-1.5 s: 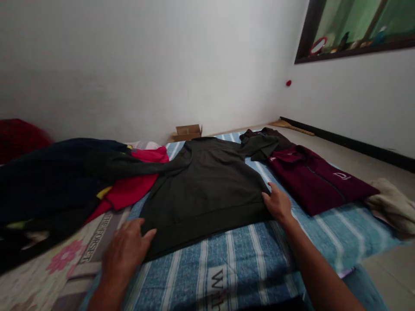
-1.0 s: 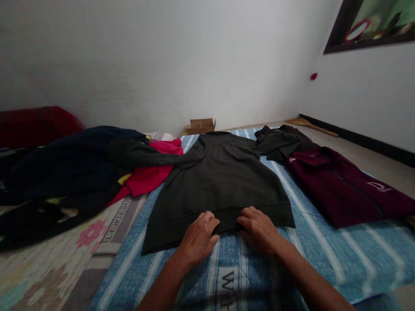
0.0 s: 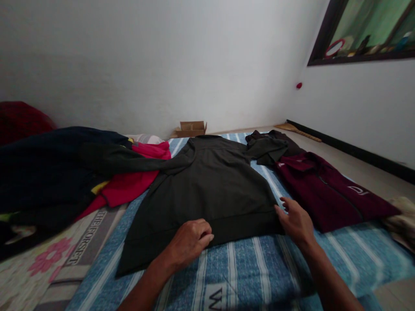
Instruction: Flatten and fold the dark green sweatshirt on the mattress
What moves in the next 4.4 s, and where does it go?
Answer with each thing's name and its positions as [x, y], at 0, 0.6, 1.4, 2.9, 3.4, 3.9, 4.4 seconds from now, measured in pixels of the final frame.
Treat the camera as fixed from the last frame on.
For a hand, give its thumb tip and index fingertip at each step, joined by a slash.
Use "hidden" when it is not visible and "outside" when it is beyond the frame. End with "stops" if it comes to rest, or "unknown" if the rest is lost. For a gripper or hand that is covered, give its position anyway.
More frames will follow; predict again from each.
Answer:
left hand: [210, 237]/[208, 242] [231, 222]/[225, 203] [230, 196]/[221, 185] [229, 200]/[220, 186] [233, 201]/[222, 188] [207, 195]/[196, 187] [206, 183]/[200, 179]
right hand: [276, 205]/[278, 199] [270, 202]/[275, 209] [263, 178]/[264, 186] [246, 159]/[246, 158] [232, 184]/[236, 175] [231, 185]/[235, 175] [228, 180]/[233, 173]

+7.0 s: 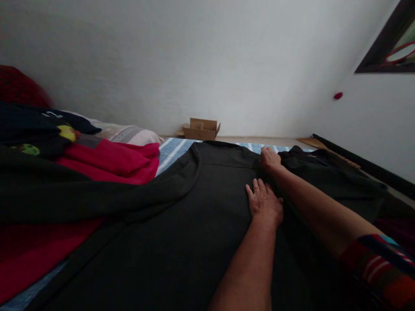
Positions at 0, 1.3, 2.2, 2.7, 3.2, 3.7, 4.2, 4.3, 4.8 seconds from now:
dark green sweatshirt: [204, 220] [204, 220] [211, 211] [216, 222] [216, 239] [217, 257] [216, 263] [216, 266] [215, 260]
left hand: [281, 197]/[267, 184] [275, 196]/[268, 182] [271, 189]/[267, 183] [256, 193]/[246, 182] [265, 210]/[245, 191] unknown

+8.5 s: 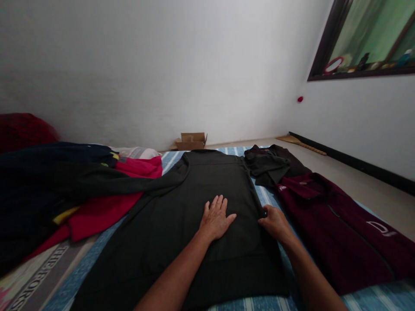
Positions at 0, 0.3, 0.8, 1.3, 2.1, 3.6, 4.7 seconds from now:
right hand: [263, 221]/[261, 215] [262, 222]/[264, 224] [263, 222]/[261, 219] [261, 221]/[262, 220] [263, 215]/[267, 215] [241, 231]/[244, 214] [244, 232]/[246, 215]

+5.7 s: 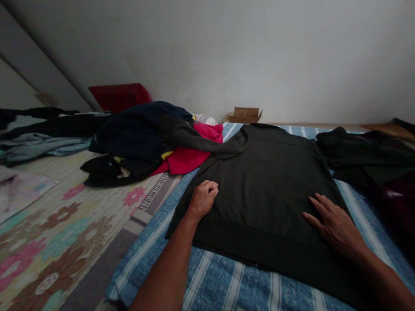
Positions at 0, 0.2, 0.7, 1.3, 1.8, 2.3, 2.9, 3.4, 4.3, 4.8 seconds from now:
left hand: [216, 190]/[218, 194] [217, 189]/[218, 193] [216, 192]/[221, 193] [217, 194]/[220, 196] [216, 188]/[221, 190] [219, 203]/[219, 209] [226, 232]/[228, 238] [228, 230]/[229, 239] outside [210, 220]/[212, 225]

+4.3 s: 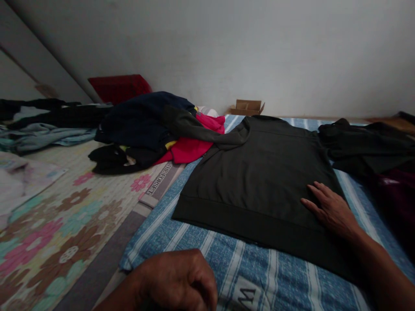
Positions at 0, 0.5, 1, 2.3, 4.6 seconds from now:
left hand: outside [212, 204]/[214, 208] [213, 200]/[215, 205] [198, 260]/[193, 265] [213, 178]/[214, 181]

